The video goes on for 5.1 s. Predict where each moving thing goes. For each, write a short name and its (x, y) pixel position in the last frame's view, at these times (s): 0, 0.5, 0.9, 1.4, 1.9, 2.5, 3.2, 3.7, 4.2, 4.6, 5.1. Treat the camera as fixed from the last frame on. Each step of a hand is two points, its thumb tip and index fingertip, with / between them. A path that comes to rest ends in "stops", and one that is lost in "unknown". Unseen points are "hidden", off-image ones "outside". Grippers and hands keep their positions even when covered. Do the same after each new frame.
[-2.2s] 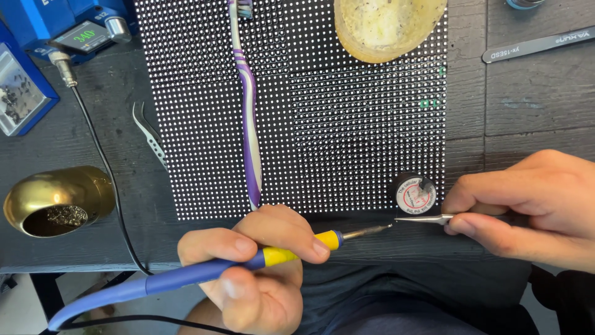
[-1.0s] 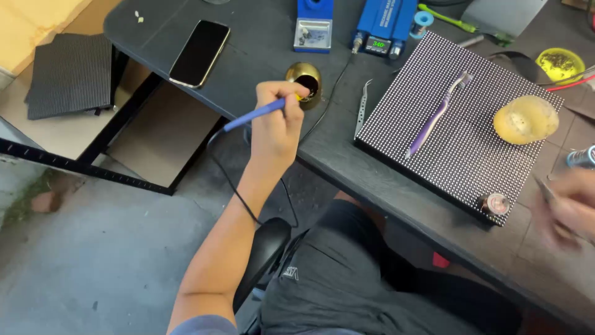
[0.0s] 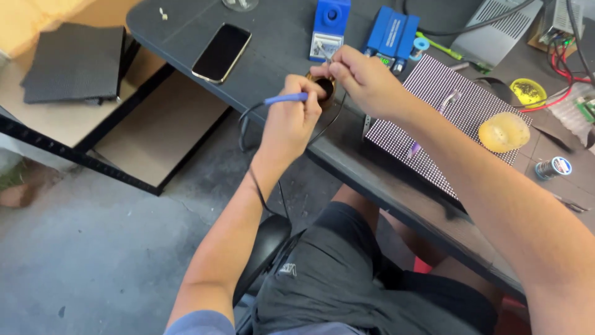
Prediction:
blue and yellow soldering iron: (303, 96) (341, 124) (459, 140) (490, 150) (485, 168) (490, 172) stops
straight silver tweezers: (329, 61) (354, 52) (524, 109) (514, 190) (517, 192) (526, 186) (505, 208) (503, 208) (500, 210) stops
small black bottle with red and white top label: (483, 204) (483, 204) (483, 204) (483, 204) (489, 197) (505, 187) (510, 178) stops
left hand: (313, 96)/(315, 97) (352, 118)/(354, 115) (449, 147)/(445, 139) (493, 162)/(492, 160) (500, 178)/(496, 176) (503, 181)/(503, 178) (508, 178)/(505, 174) stops
right hand: (332, 68)/(333, 77) (360, 56)/(355, 60) (527, 117)/(518, 119) (497, 207)/(496, 178) (500, 201)/(501, 179) (511, 194)/(509, 172) (518, 208)/(506, 221) (516, 207)/(501, 222) (512, 209)/(501, 226) (511, 211)/(500, 228) (510, 212)/(496, 227)

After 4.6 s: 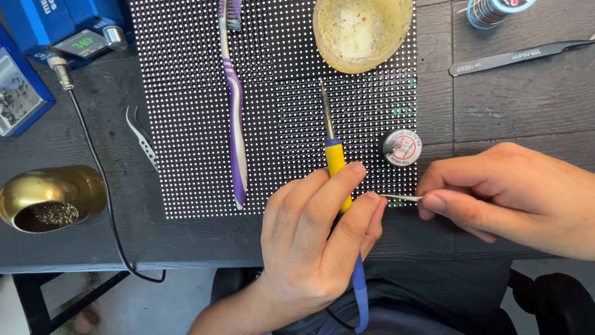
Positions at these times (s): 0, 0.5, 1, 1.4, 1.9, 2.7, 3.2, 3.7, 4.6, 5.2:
blue and yellow soldering iron: (345, 202) (345, 202) (344, 204) (338, 202) (344, 201) (343, 205) (325, 213) (326, 238) (370, 281) (371, 276)
straight silver tweezers: (417, 199) (417, 200) (417, 197) (418, 198) (416, 199) (416, 199) (423, 198) (429, 194) (418, 192) (417, 190)
left hand: (379, 203)/(373, 194) (382, 201)/(371, 194) (379, 205)/(373, 197) (383, 204)/(368, 199) (381, 203)/(371, 197) (380, 207)/(370, 203) (349, 235)/(350, 227) (323, 275)/(322, 266) (351, 284)/(368, 269) (355, 280)/(372, 266)
right hand: (433, 199)/(431, 225) (433, 200)/(425, 225) (434, 198)/(433, 223) (435, 199)/(432, 223) (435, 201)/(426, 223) (433, 202)/(430, 221) (436, 202)/(426, 202) (444, 194)/(420, 184) (431, 186)/(417, 181) (431, 188)/(417, 179)

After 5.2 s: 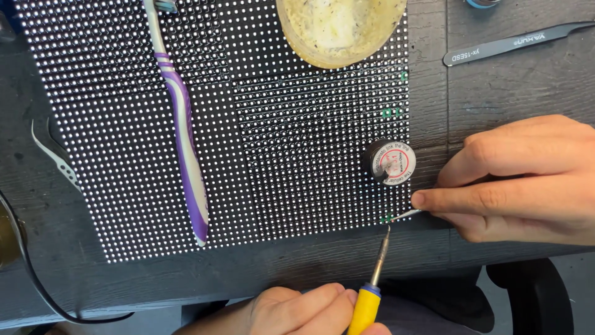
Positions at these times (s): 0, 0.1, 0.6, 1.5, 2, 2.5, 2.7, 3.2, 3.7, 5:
left hand: (345, 319)/(365, 302) (344, 319)/(363, 301) (343, 318)/(360, 302) (348, 317)/(363, 301) (351, 316)/(366, 305) (352, 317)/(368, 306) (353, 317)/(368, 306) (358, 316)/(371, 306) (363, 322)/(376, 311) (360, 316)/(371, 309)

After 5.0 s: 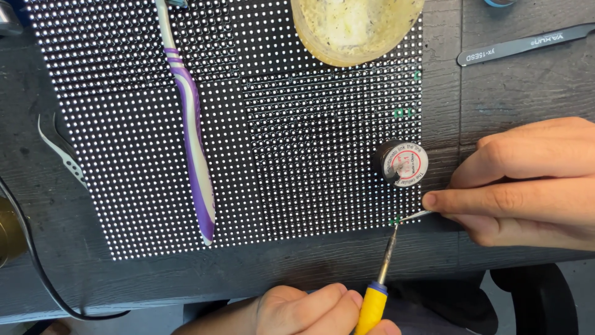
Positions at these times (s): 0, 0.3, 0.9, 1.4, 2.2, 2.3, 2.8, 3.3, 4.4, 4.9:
blue and yellow soldering iron: (371, 313) (373, 311) (372, 312) (367, 312) (362, 247) (365, 250) (364, 251) (365, 249) (366, 315) (367, 318)
straight silver tweezers: (426, 213) (426, 213) (426, 213) (426, 212) (448, 228) (447, 228) (446, 226) (444, 226) (432, 210) (422, 206)
left hand: (368, 318)/(379, 311) (366, 319)/(378, 312) (368, 319)/(376, 312) (374, 320)/(383, 316) (422, 255)/(403, 234) (418, 253)/(405, 235) (410, 252)/(400, 235) (412, 251)/(400, 235) (385, 315)/(384, 321) unknown
right hand: (445, 212)/(424, 199) (446, 212)/(425, 201) (445, 216)/(425, 199) (447, 216)/(425, 200) (461, 226)/(439, 215) (459, 228)/(438, 216) (459, 228)/(434, 212) (455, 224)/(436, 213) (458, 222)/(433, 195) (447, 213)/(424, 190)

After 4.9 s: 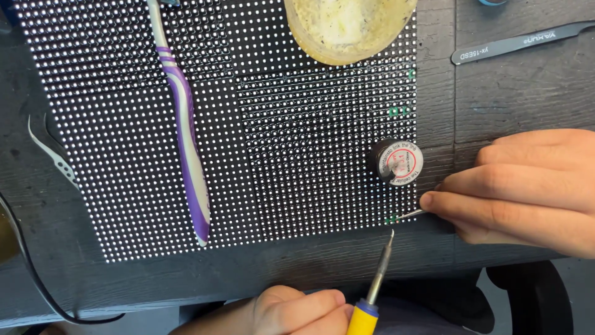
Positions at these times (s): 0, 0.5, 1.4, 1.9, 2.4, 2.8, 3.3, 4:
blue and yellow soldering iron: (366, 322) (367, 322) (374, 311) (376, 311) (378, 310) (378, 310) (378, 310) (376, 316)

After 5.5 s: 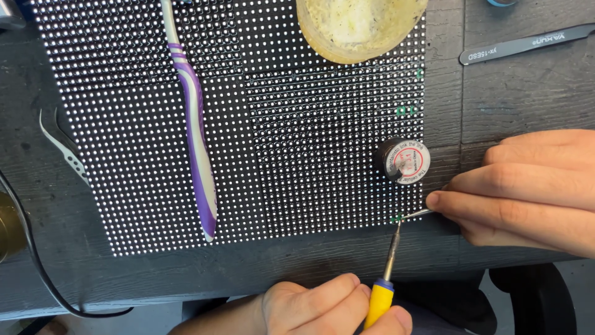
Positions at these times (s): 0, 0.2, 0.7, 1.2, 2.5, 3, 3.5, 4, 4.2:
left hand: (390, 299)/(402, 314) (389, 299)/(400, 311) (397, 302)/(405, 307) (392, 304)/(404, 302) (386, 312)/(400, 312) (376, 309)/(390, 310) (371, 307)/(386, 311) stops

